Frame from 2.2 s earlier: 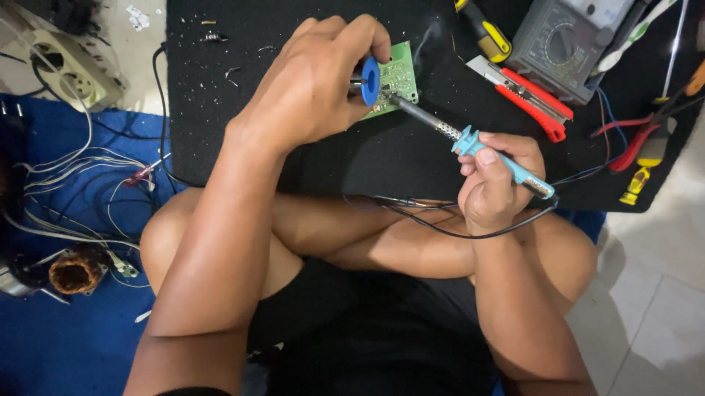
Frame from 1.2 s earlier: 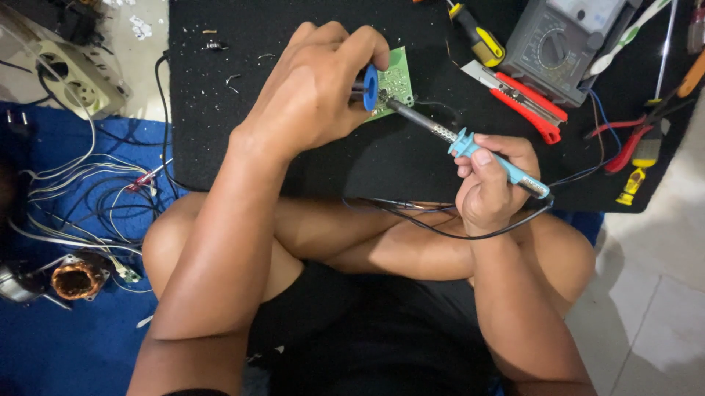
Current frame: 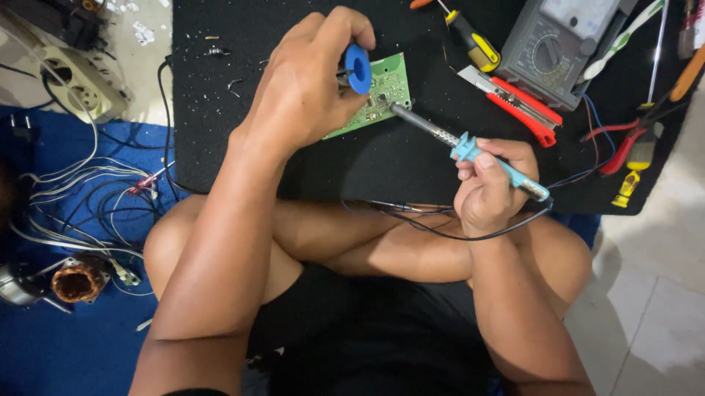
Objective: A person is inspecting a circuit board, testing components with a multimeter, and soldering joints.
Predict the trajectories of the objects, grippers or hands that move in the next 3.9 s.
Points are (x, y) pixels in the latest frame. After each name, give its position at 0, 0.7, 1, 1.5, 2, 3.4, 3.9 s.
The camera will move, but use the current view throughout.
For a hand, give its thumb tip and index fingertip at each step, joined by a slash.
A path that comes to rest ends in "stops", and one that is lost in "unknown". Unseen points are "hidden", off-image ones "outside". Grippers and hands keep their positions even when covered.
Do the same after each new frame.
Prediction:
light blue soldering iron: (464, 147) (460, 147) (462, 146) (502, 128) (481, 139) (467, 130) (464, 132)
blue solder wire spool: (352, 69) (348, 66) (348, 63) (375, 123) (415, 167) (360, 50) (359, 52)
left hand: (353, 85)/(362, 41) (348, 81)/(356, 37) (348, 81)/(355, 31) (400, 138)/(396, 105) (430, 181)/(437, 150) (367, 74)/(368, 22) (367, 77)/(369, 24)
right hand: (488, 159)/(489, 148) (482, 159)/(483, 148) (484, 159)/(485, 148) (493, 159)/(491, 143) (446, 172)/(472, 159) (481, 141)/(481, 131) (481, 144)/(481, 134)

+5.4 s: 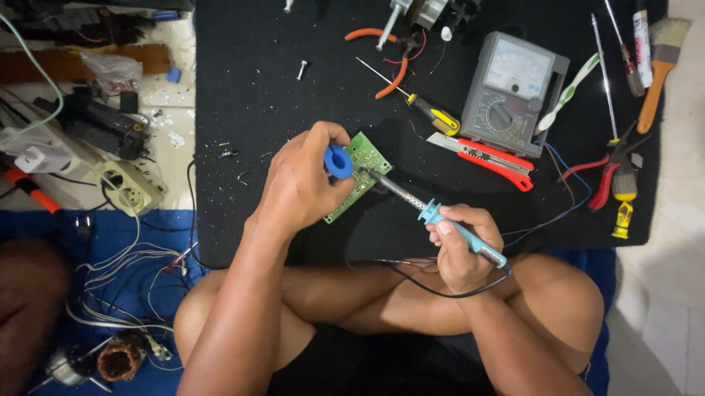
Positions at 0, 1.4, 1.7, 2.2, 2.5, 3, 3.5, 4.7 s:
blue solder wire spool: (337, 163) (300, 127) (297, 110) stops
left hand: (345, 180)/(344, 144) (316, 142)/(304, 111) (307, 133)/(292, 88) (343, 204)/(344, 149) stops

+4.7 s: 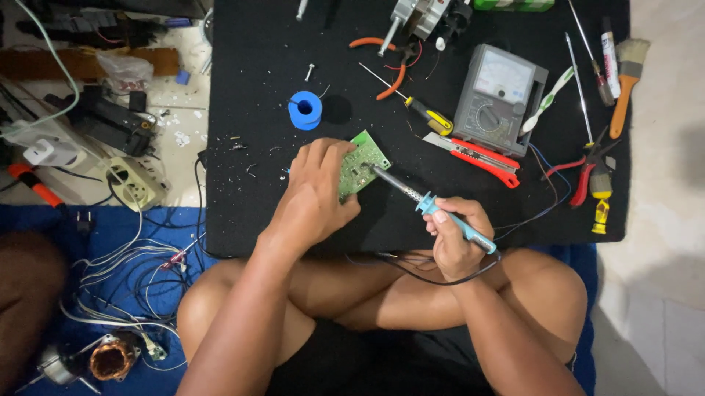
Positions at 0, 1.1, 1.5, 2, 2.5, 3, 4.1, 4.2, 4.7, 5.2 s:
light blue soldering iron: (427, 205) (429, 205) (428, 204) (428, 205) (449, 201) (459, 202) (446, 204) (442, 204) (435, 208) (433, 210)
blue solder wire spool: (305, 110) (305, 110) (305, 110) (305, 110) (305, 110) (305, 110) (305, 110) (305, 110) (304, 113) (310, 143)
green circuit board: (352, 171) (354, 171) (354, 171) (355, 172) (358, 177) (349, 160) (360, 157) stops
left hand: (348, 201)/(355, 149) (348, 202)/(355, 150) (347, 202)/(356, 150) (348, 202)/(355, 150) (339, 201)/(365, 157) (313, 166)/(308, 143) (345, 200)/(348, 143) (355, 199)/(347, 139) (308, 127)/(291, 90) (321, 158)/(319, 125)
right hand: (439, 211)/(438, 207) (441, 212)/(440, 207) (440, 212)/(439, 206) (440, 213)/(439, 208) (465, 207)/(462, 201) (479, 210)/(477, 203) (463, 213)/(463, 201) (459, 214)/(461, 202) (449, 216)/(448, 207) (446, 218)/(446, 210)

